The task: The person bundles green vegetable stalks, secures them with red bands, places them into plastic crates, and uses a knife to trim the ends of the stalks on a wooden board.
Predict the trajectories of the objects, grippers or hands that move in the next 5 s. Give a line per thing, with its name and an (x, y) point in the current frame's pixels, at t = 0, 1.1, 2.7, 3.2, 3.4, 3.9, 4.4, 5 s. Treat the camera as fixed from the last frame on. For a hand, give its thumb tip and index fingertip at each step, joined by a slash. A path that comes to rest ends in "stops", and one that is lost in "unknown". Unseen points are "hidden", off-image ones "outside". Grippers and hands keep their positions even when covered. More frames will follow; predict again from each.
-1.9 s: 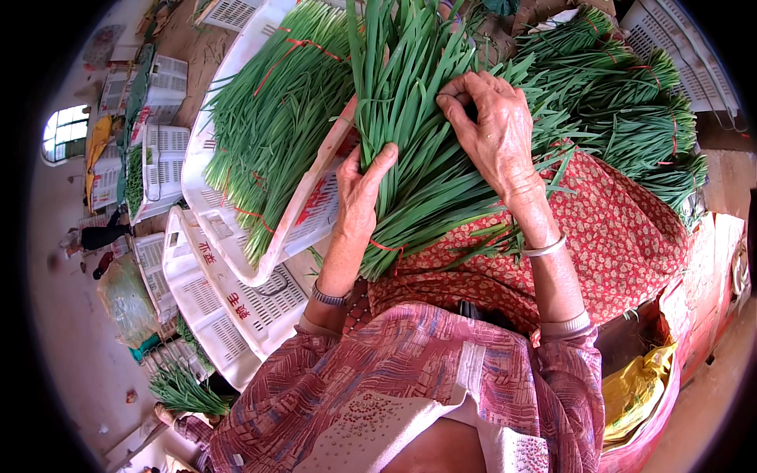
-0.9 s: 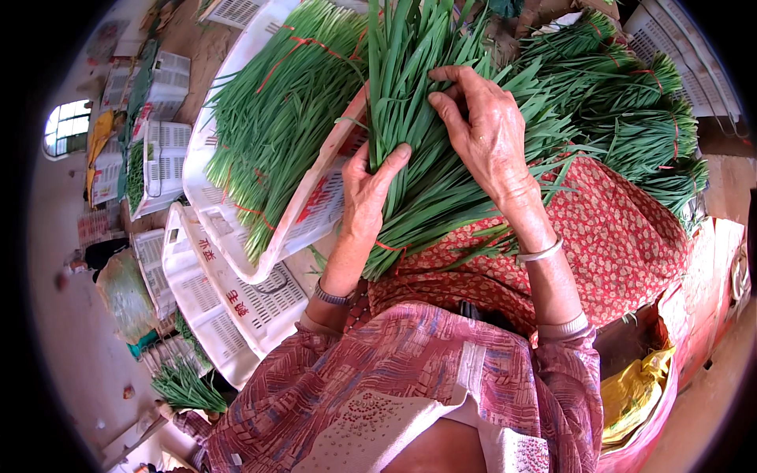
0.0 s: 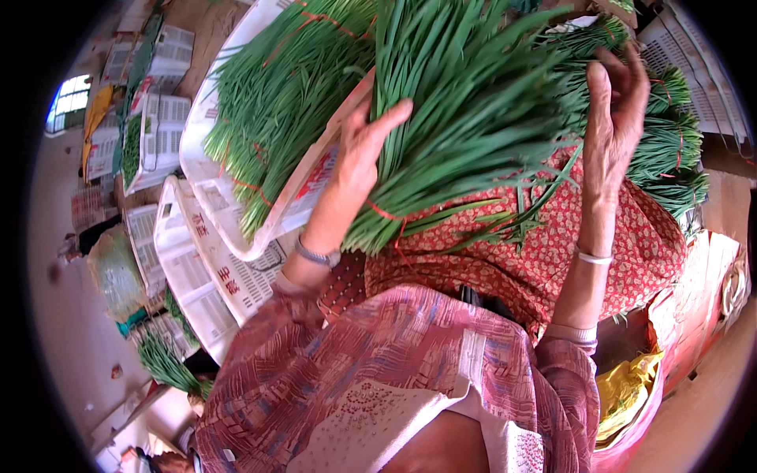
chive bundle with red band: (444, 130) (558, 33) (571, 52) outside outside (388, 166) (405, 174) (408, 175)
left hand: (395, 119)/(406, 90) (516, 3)/outside (612, 16)/outside unknown
right hand: (597, 62)/(621, 46) (585, 16)/outside unknown

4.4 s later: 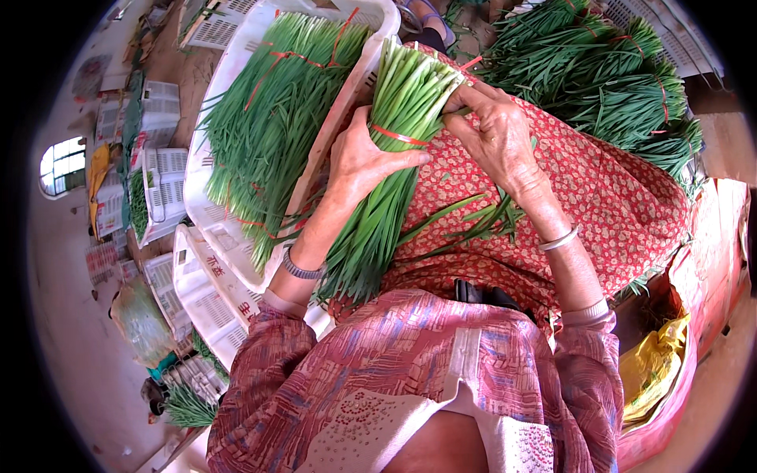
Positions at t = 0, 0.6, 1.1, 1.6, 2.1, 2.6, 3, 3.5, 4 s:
left hand: (423, 157)/(386, 117) (425, 160)/(385, 119) (426, 161)/(389, 118) (425, 161)/(389, 117) (431, 165)/(388, 120) (435, 169)/(391, 119) (437, 167)/(392, 117) (431, 169)/(389, 121) (430, 173)/(387, 122)
right hand: (458, 113)/(460, 108) (463, 119)/(470, 111) (447, 127)/(452, 128) (659, 65)/(660, 69) (442, 99)/(454, 85) (443, 98)/(448, 88) (458, 78)/(464, 61) (483, 91)/(489, 76) (499, 70)/(505, 65)

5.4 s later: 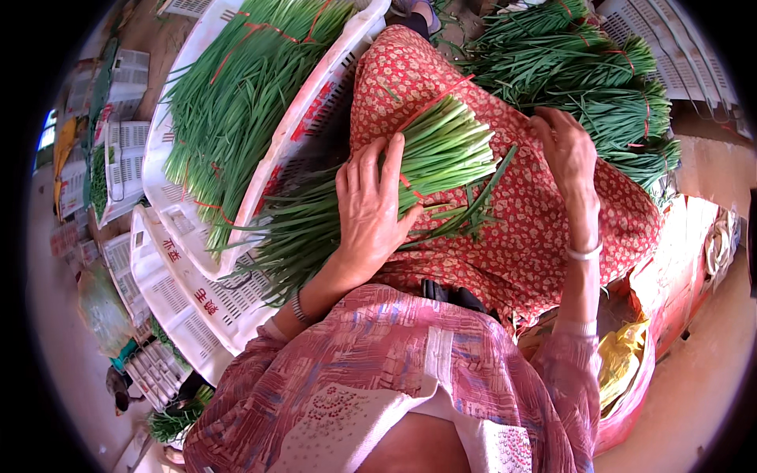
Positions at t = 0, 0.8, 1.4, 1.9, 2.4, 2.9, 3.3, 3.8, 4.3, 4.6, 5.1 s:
chive bundle with red band: (361, 195) (279, 135) hidden (88, 157) (159, 173) (222, 162) (263, 131) (233, 144) (226, 153) stops
left hand: (414, 207)/(396, 134) (435, 133)/(285, 13) unknown
right hand: (528, 122)/(535, 121) (498, 25)/outside unknown

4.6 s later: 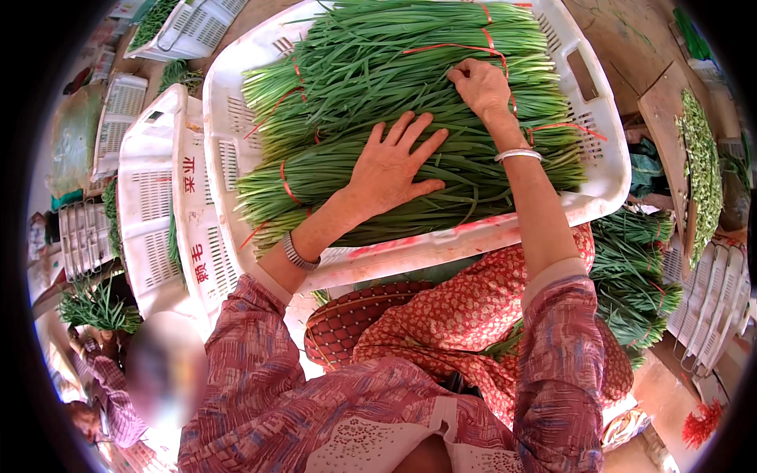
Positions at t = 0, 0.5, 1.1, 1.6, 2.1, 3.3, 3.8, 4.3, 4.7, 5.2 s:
left hand: (440, 184)/(444, 132) (439, 181)/(453, 134) (439, 179)/(454, 135) (435, 181)/(450, 135) (430, 165)/(435, 121) (432, 162)/(437, 118) (432, 157)/(436, 114) unknown
right hand: (446, 71)/(455, 73) (629, 187)/(625, 179) (505, 125)/(510, 122) (570, 122)/(571, 126) (578, 230)/(579, 227) (569, 231)/(565, 234) (565, 9)/outside (508, 133)/(505, 127) (499, 148)/(505, 153) (506, 144)/(515, 148)

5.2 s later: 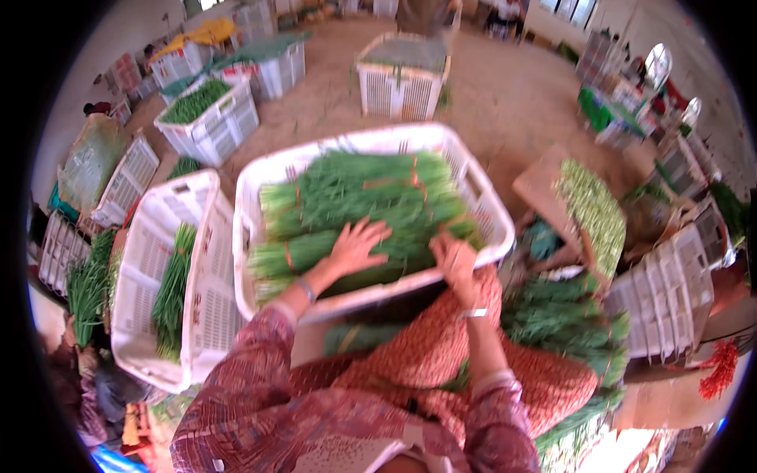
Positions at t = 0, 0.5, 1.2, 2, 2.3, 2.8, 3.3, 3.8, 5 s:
chive bundle with red band: (562, 332) (562, 332) (562, 332) (562, 332) (562, 332) (562, 332) (562, 332) (568, 366) (561, 156)
right hand: (431, 243)/(437, 246) (426, 221)/(426, 220) (438, 215)/(441, 217) (435, 234)/(434, 232) (419, 231)/(421, 229) (508, 231)/(505, 235) (617, 325)/(612, 326) (585, 357)/(586, 382) (578, 241)/(588, 237)

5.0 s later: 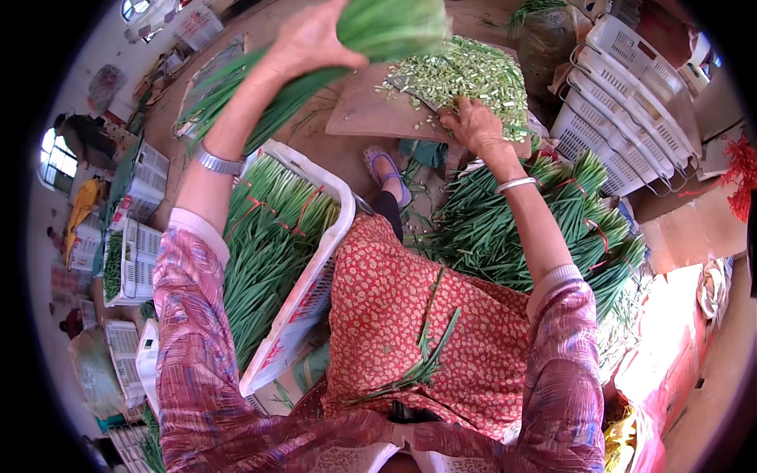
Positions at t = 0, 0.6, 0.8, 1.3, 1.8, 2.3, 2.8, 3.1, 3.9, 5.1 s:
chive bundle with red band: (302, 65) (307, 131) (306, 134) (300, 138) stops
knife with wooden handle: (435, 106) (451, 77) (443, 88) (430, 107) (432, 111) (426, 102) (426, 98) (421, 92) (426, 114) (435, 98)
left hand: (364, 57)/(363, 5) (407, 125)/(401, 69) (403, 124)/(394, 78) (403, 120)/(394, 90) (406, 118)/(396, 87) (407, 121)/(395, 88) (408, 120)/(397, 90) (412, 121)/(400, 92) (403, 122)/(392, 92) (384, 132)/(370, 74)
right hand: (448, 117)/(459, 102) (462, 110)/(470, 109) (461, 130)/(472, 125) (457, 148)/(468, 142) (448, 142)/(461, 137) (451, 144)/(466, 141) (448, 129)/(463, 126) (440, 118)/(450, 117) (441, 138)/(455, 133) (455, 116)/(464, 111)

